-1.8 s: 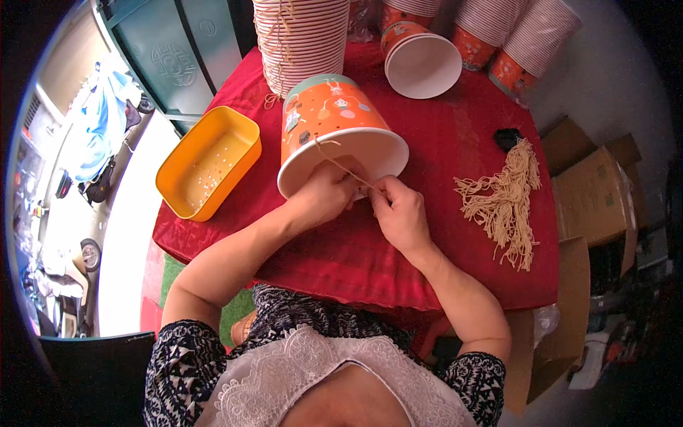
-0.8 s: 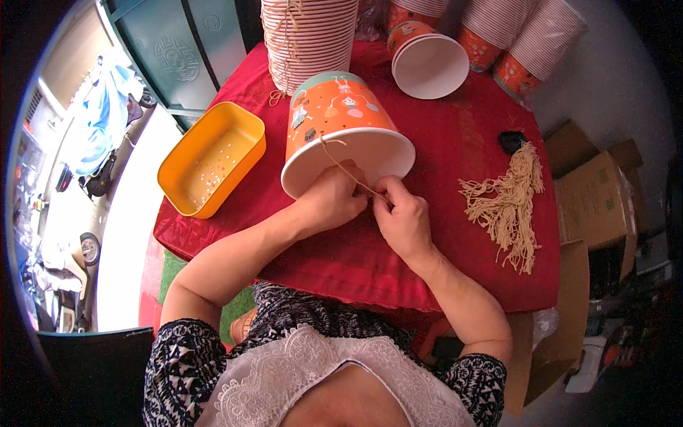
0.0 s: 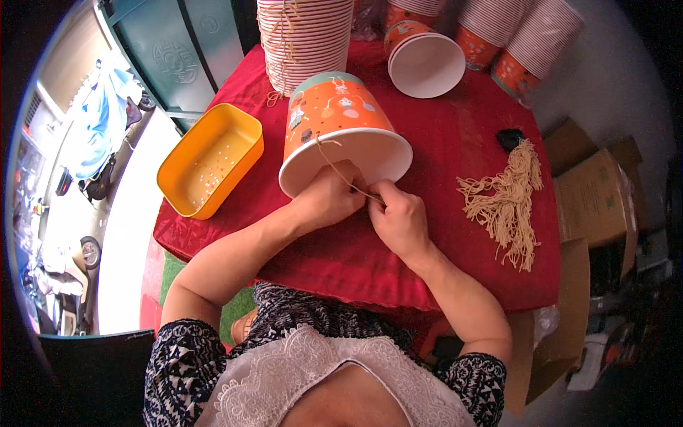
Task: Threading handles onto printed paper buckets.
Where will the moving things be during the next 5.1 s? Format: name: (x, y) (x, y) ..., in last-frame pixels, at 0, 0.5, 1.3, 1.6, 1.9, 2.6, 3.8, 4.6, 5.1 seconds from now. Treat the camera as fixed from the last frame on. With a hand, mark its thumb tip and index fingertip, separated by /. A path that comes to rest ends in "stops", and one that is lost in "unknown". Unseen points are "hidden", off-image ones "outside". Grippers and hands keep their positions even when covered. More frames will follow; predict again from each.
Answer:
orange printed paper bucket: (340, 132) (344, 132) (345, 131) (343, 131) (344, 132) (341, 132) (347, 15) outside outside
tan twine handle string: (343, 175) (349, 173) (350, 173) (346, 159) (346, 158) (361, 187) (332, 201) (200, 45) outside
left hand: (361, 198)/(361, 194) (359, 197)/(362, 185) (361, 197)/(363, 191) (356, 197)/(357, 193) (355, 198)/(355, 193) (347, 205)/(347, 202) (300, 31)/(292, 4) outside outside
right hand: (372, 198)/(374, 190) (376, 196)/(373, 194) (376, 196)/(376, 201) (380, 192)/(385, 190) (385, 193)/(389, 194) (409, 180)/(417, 184) (462, 97)/(481, 70) (401, 195)/(403, 158) (427, 183)/(423, 173)

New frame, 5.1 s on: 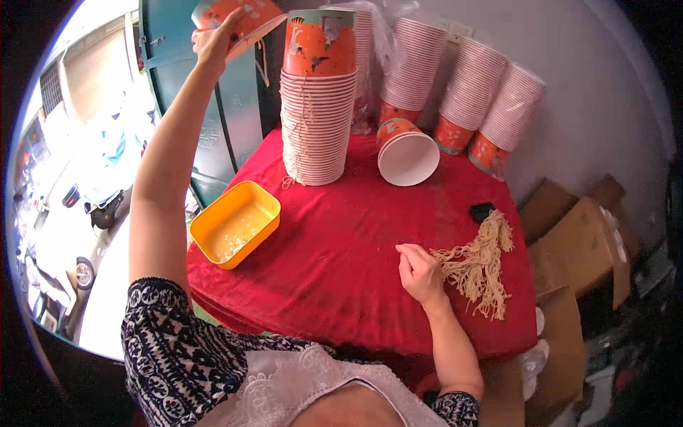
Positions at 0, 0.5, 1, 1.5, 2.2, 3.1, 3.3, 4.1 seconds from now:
orange printed paper bucket: (241, 21) (290, 11) (319, 15) (322, 22) (324, 32) (320, 42) stops
tan twine handle string: (264, 69) (276, 52) hidden hidden hidden hidden hidden hidden
left hand: (242, 14)/(201, 36) outside (324, 2)/outside (322, 21)/(306, 7) (326, 38)/(315, 26) (354, 25)/(344, 12) (360, 19)/(340, 11) (389, 137)/(377, 124)
right hand: (404, 254)/(401, 246) (399, 260)/(394, 254) (399, 262)/(395, 255) (398, 262)/(394, 255) (401, 261)/(396, 255) (395, 264)/(391, 259) (393, 266)/(389, 260) (386, 269)/(382, 263)

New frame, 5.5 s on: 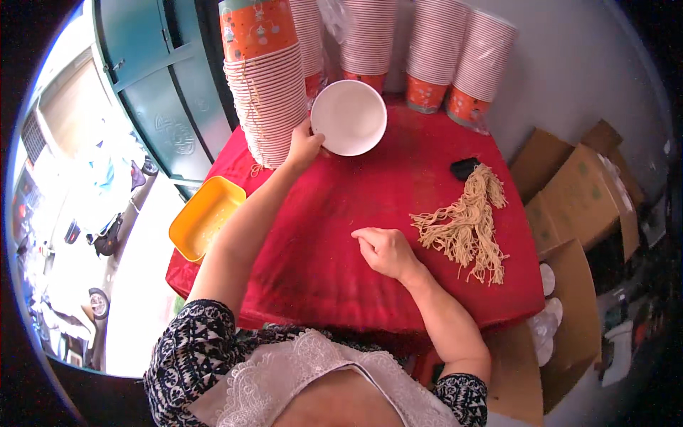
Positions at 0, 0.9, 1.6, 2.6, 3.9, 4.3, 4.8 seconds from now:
orange printed paper bucket: (349, 117) (372, 190) (346, 245) (295, 226) (314, 165) (348, 134) (351, 130)
orange printed paper bucket: hidden (404, 136) (375, 158) (371, 128) (407, 151) (421, 176) (398, 187)
left hand: (324, 138)/(328, 121) (318, 182)/(344, 152) (288, 240)/(308, 207) (248, 233)/(258, 210) (274, 177)/(283, 174) (318, 135)/(325, 136) (328, 129)/(330, 135)
right hand: (362, 238)/(356, 234) (414, 200)/(444, 162) (416, 176)/(406, 181) (401, 146)/(399, 147) (439, 142)/(438, 146) (458, 164)/(450, 164) (439, 168)/(432, 171)

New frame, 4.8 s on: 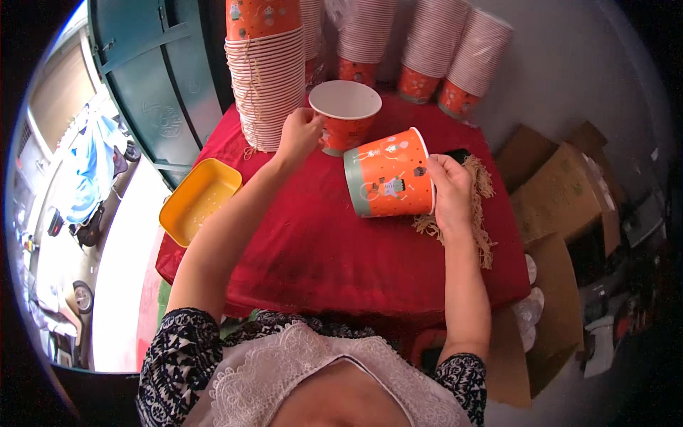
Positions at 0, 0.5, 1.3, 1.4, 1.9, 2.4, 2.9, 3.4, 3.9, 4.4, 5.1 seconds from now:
orange printed paper bucket: (391, 174) (413, 117) (408, 123) stops
bundle of tan twine strings: (477, 208) (477, 208) (477, 208) (477, 208) (459, 210) (470, 218) (458, 219) (457, 220) (460, 214) stops
left hand: (322, 115)/(322, 121) (291, 166)/(292, 158) (331, 189)/(333, 186) (342, 194)/(343, 192) (417, 221)/(415, 210) (419, 240)/(410, 235) (376, 222)/(371, 222) (351, 213)/(345, 215) (349, 214)/(340, 220) (349, 214)/(341, 221) (345, 206)/(338, 214)
right hand: (432, 157)/(425, 160) (413, 116)/(415, 116) (479, 205)/(477, 202) (480, 211)/(479, 210) (453, 209)/(463, 212) (505, 211)/(509, 209) (466, 196)/(465, 194) (442, 194)/(442, 190) (426, 184)/(428, 185) (425, 199)/(427, 202) (408, 183)/(416, 181)

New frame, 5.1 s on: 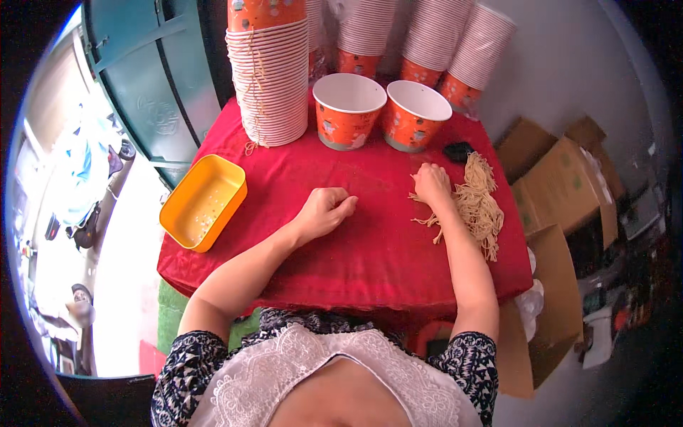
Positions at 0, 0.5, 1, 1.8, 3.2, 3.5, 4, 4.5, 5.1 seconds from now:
orange printed paper bucket: (348, 111) (348, 111) (348, 111) (348, 111) (349, 109) (353, 106) (360, 132) (355, 157) (343, 158)
tan twine handle string: (414, 178) (423, 185) (403, 192) (350, 193) (363, 188) (390, 171) (410, 162) (405, 164) (397, 167)
left hand: (354, 199)/(347, 208) (350, 194)/(346, 203) (347, 184)/(339, 198) (341, 193)/(338, 192) (342, 118)/(338, 107) (328, 104)/(316, 111) (314, 115)/(314, 129) (330, 144)/(311, 146) (321, 154)/(300, 153)
right hand: (414, 176)/(421, 174) (377, 176)/(381, 177) (352, 191)/(358, 192) (354, 193)/(354, 198) (369, 189)/(368, 194) (394, 174)/(392, 179) (416, 169)/(411, 171) (409, 171)/(401, 174) (400, 172)/(399, 178)

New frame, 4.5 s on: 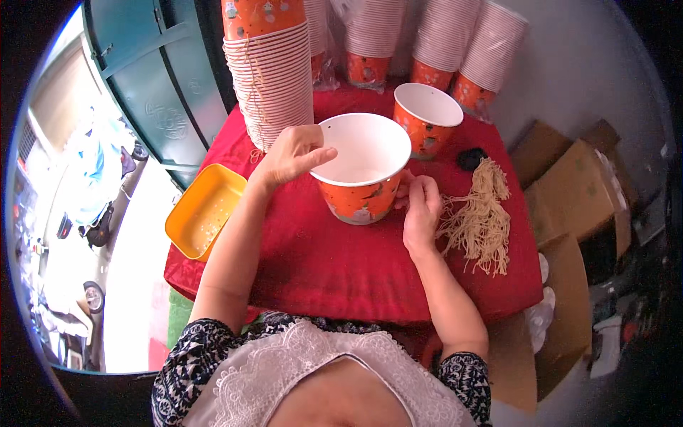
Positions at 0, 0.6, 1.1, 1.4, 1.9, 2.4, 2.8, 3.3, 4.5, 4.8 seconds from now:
orange printed paper bucket: (360, 168) (347, 170) stops
tan twine handle string: (412, 174) (403, 178) (383, 200) (381, 197) (378, 195) (382, 193) (383, 192) (379, 196) stops
left hand: (332, 155)/(315, 156) (324, 165)/(303, 164) (346, 166)/(343, 165) (348, 167)/(345, 168) (351, 169)/(350, 168) (358, 174)/(367, 169) (362, 176)/(370, 173) (366, 182)/(374, 181) (358, 174)/(360, 170) (358, 176)/(365, 170)
right hand: (417, 181)/(409, 183) (407, 184)/(405, 189) (387, 205)/(393, 209) (384, 204)/(390, 206) (381, 199)/(387, 201) (385, 196)/(390, 198) (385, 197)/(391, 198) (382, 200)/(387, 199) (384, 201)/(387, 206) (382, 203)/(386, 204)

